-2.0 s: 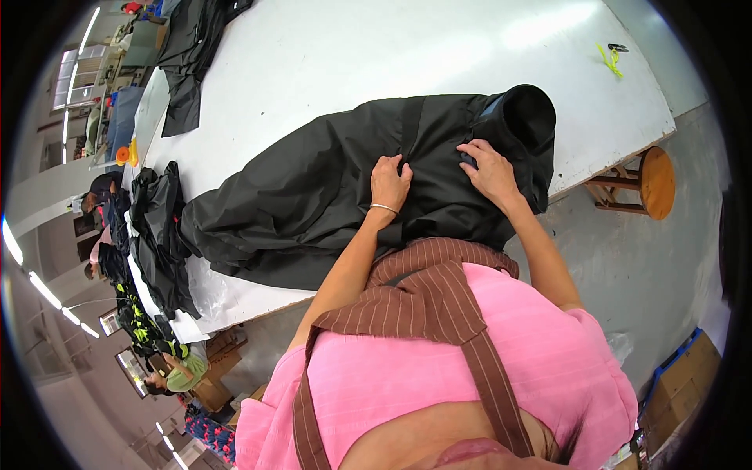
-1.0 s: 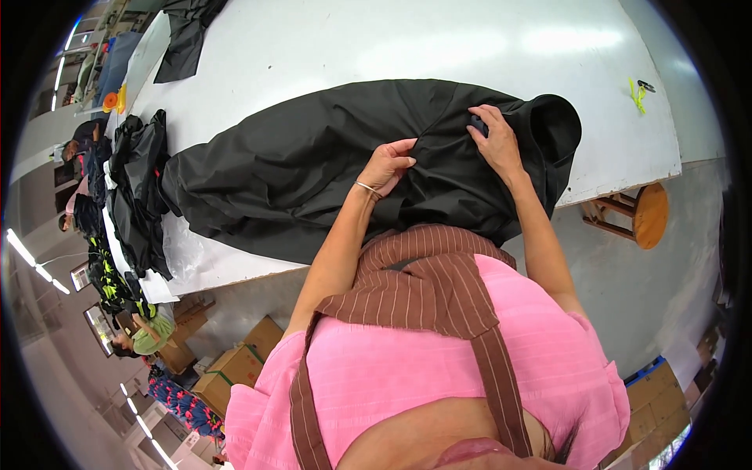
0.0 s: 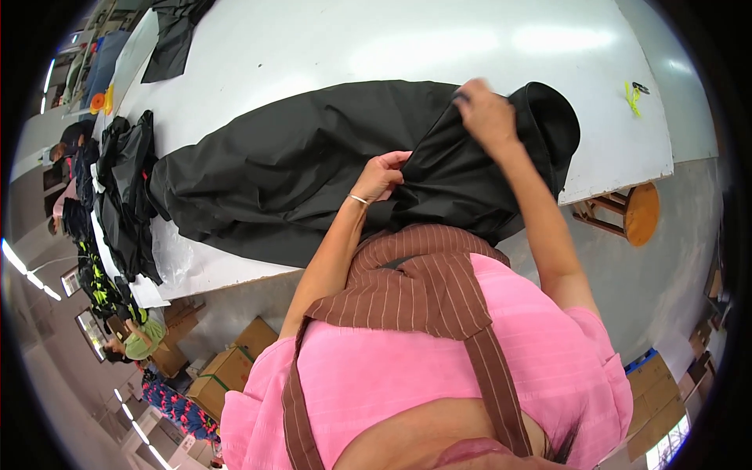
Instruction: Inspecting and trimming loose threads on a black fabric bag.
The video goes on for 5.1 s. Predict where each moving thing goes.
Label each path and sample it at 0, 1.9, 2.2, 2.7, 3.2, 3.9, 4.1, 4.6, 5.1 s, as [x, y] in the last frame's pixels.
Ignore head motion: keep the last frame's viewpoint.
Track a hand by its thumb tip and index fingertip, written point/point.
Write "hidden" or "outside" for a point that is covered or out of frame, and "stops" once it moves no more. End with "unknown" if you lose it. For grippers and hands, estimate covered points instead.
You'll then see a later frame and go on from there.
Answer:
large black fabric bag: [358, 170] [383, 168] stops
dark navy cloth rag: [462, 98] [510, 168] stops
thread snips with neon yellow ribbon: [639, 87] [639, 87] [639, 87] [639, 94] [580, 102] [574, 101] [562, 86] [512, 120] [510, 119]
left hand: [402, 181]/[416, 154] [483, 167]/[489, 155] [482, 169]/[487, 158] [481, 169]/[486, 157] [482, 158]/[483, 155] [480, 144]/[483, 138] [480, 148]/[483, 140] unknown
right hand: [458, 100]/[463, 93] [609, 96]/[612, 90] [606, 103]/[617, 100] [623, 92]/[634, 92] [593, 99]/[600, 104] [572, 110]/[577, 105] [561, 98]/[565, 94] [511, 130]/[510, 115] [510, 130]/[505, 111]

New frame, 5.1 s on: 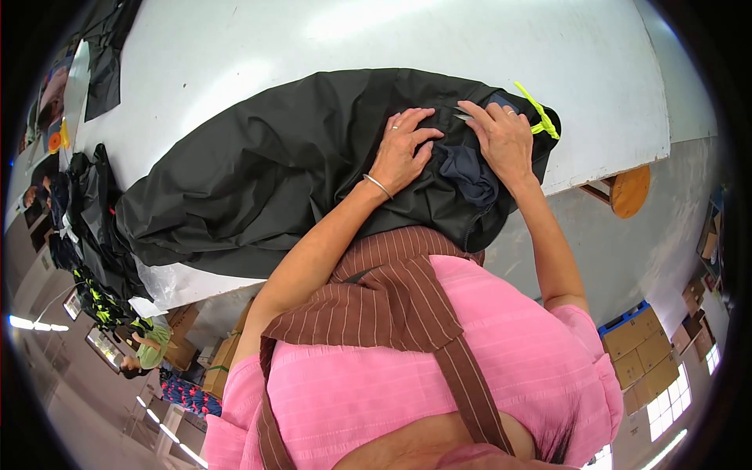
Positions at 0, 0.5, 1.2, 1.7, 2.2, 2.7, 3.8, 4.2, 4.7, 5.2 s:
left hand: [429, 146]/[437, 136] [429, 141]/[436, 133] [450, 123]/[446, 116] [441, 115]/[436, 117] [439, 117]/[435, 118] [435, 122]/[433, 116] [434, 122]/[434, 114] [442, 129]/[436, 107] stops
right hand: [472, 121]/[465, 100] [484, 124]/[457, 110] [475, 125]/[460, 112] [471, 125]/[467, 113] [469, 124]/[469, 118] [473, 125]/[473, 118] [468, 124]/[457, 114] [461, 123]/[452, 99] [466, 125]/[465, 106] [464, 122]/[463, 116]

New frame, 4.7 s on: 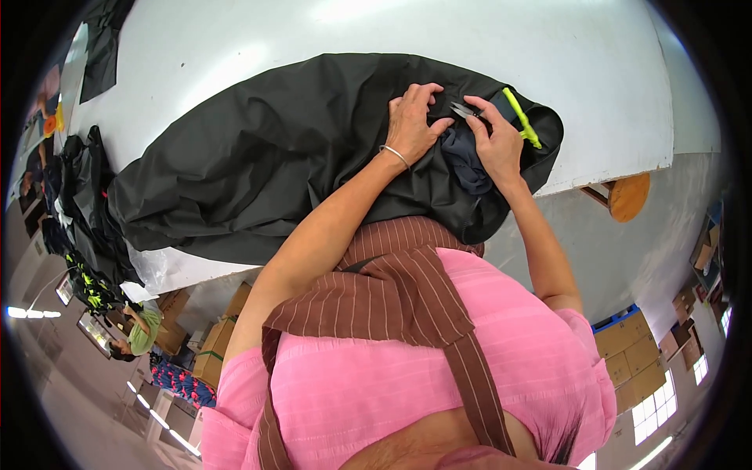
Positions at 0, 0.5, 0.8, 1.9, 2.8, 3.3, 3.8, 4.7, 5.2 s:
thread snips with neon yellow ribbon: [468, 113] [466, 114] [470, 117] [469, 114] [469, 97] [471, 95] [472, 96] [482, 89] [471, 102]
left hand: [448, 123]/[440, 93] [447, 123]/[440, 93] [447, 121]/[440, 94] [447, 122]/[440, 93] [446, 122]/[444, 102] [446, 118]/[447, 105] [444, 110]/[446, 98] [445, 110]/[446, 94] [447, 99]/[444, 97]
right hand: [471, 118]/[472, 99] [470, 115]/[470, 109] [478, 118]/[477, 113] [472, 118]/[474, 112] [472, 101]/[469, 89] [474, 98]/[473, 89] [478, 97]/[472, 87] [480, 96]/[473, 78] [477, 106]/[472, 92]

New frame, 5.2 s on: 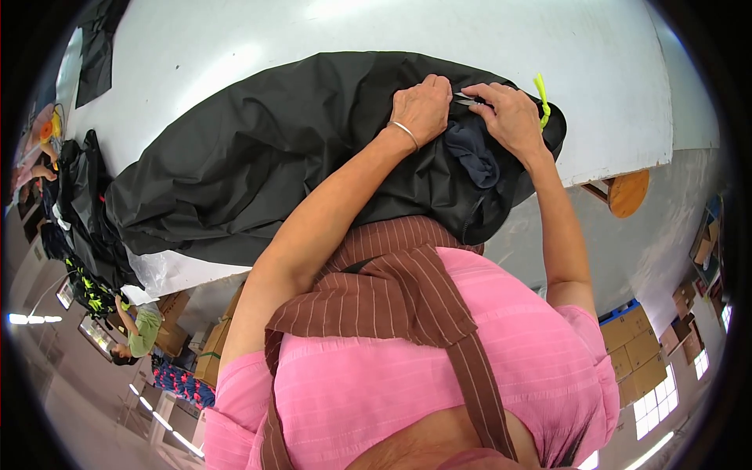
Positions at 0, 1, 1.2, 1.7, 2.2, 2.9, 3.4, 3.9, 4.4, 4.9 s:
large black fabric bag: [329, 153] [329, 153] [329, 153] [329, 153] [329, 154] [292, 161] [285, 182] [298, 179] [306, 153] [303, 159]
dark navy cloth rag: [472, 154] [472, 154] [472, 154] [472, 154] [444, 90] [384, 125] [414, 161] [411, 163] [573, 91] [581, 72]
thread snips with neon yellow ribbon: [470, 100] [465, 105] [483, 80] [556, 70] [556, 70] [556, 70] [556, 70] [556, 70] [556, 70] [602, 47]
left hand: [446, 97]/[443, 95] [431, 90]/[428, 90] [428, 96]/[434, 98] [402, 117]/[416, 109] [363, 116]/[357, 108] [234, 154]/[209, 121] [243, 243]/[240, 231] [265, 245]/[264, 230] [198, 181]/[183, 170] [253, 259]/[252, 251]
right hand: [476, 104]/[471, 90] [467, 106]/[463, 94] [486, 88]/[483, 74] [487, 138]/[487, 106] [446, 108]/[441, 78] [379, 142]/[372, 130] [405, 177]/[400, 166] [402, 183]/[397, 166] [570, 89]/[572, 72] [577, 57]/[577, 49]

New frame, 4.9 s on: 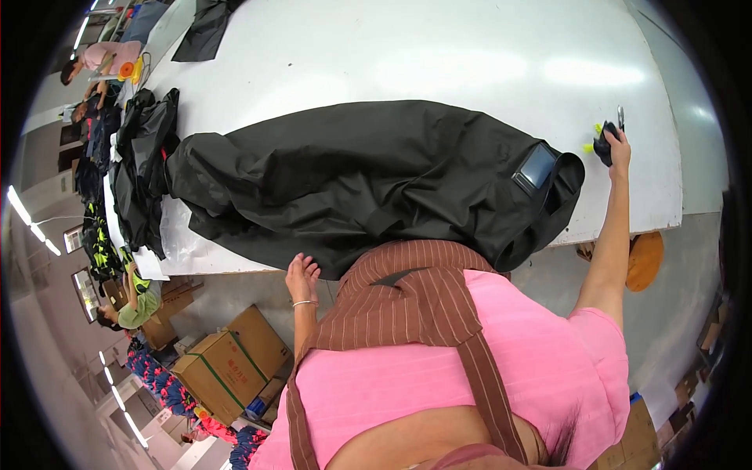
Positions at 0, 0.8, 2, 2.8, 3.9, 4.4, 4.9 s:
large black fabric bag: [370, 182] [346, 186] [350, 192] [358, 193] [342, 191] [354, 180] [349, 179]
dark navy cloth rag: [605, 145] [446, 232] [437, 191] [446, 166] [467, 187] [472, 217] [452, 27]
left hand: [297, 255]/[296, 250] [312, 221]/[325, 213] [366, 280]/[378, 275] [290, 178]/[290, 169] [236, 115]/[244, 111] [286, 202]/[274, 178] [248, 235]/[232, 235]
right hand: [601, 129]/[602, 123] [442, 245]/[434, 219] [443, 195]/[426, 176] [443, 177]/[437, 160] [464, 171]/[461, 141] [462, 209]/[454, 184] [430, 31]/[426, 29]

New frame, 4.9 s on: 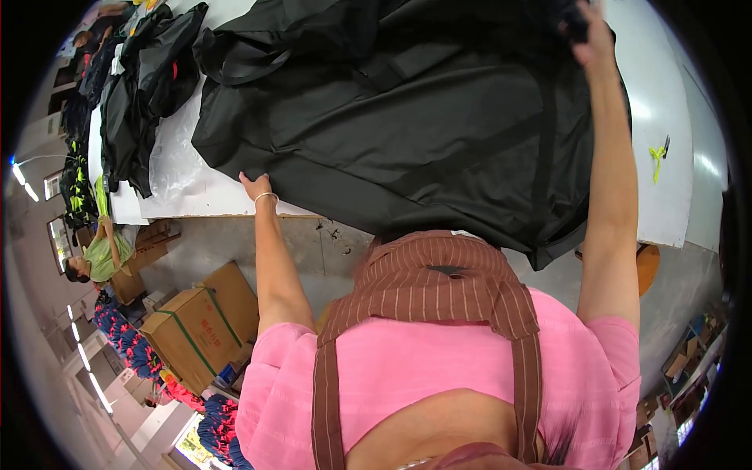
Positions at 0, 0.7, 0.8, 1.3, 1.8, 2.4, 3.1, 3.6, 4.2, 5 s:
large black fabric bag: [417, 123] [425, 128] [422, 131] [424, 130] [426, 126] [452, 107] [446, 96] [464, 80] [492, 72] [494, 75]
dark navy cloth rag: [572, 21] [534, 156] [536, 158] [535, 159] [534, 159] [531, 159] [529, 160] [529, 163] [586, 118] [555, 122]
left hand: [263, 172]/[241, 171] [309, 246]/[294, 227] [318, 253]/[305, 236] [362, 143]/[369, 156] [383, 157]/[375, 143] outside [376, 31]/[359, 10] outside [513, 32]/[528, 29] [507, 38]/[515, 36]
right hand: [558, 15]/[547, 12] [536, 142]/[527, 128] [536, 145]/[527, 130] [536, 146]/[525, 133] [535, 145]/[527, 133] [533, 145]/[525, 134] [532, 147]/[523, 136] [531, 151]/[522, 139] [591, 109]/[589, 99] [549, 123]/[558, 119]

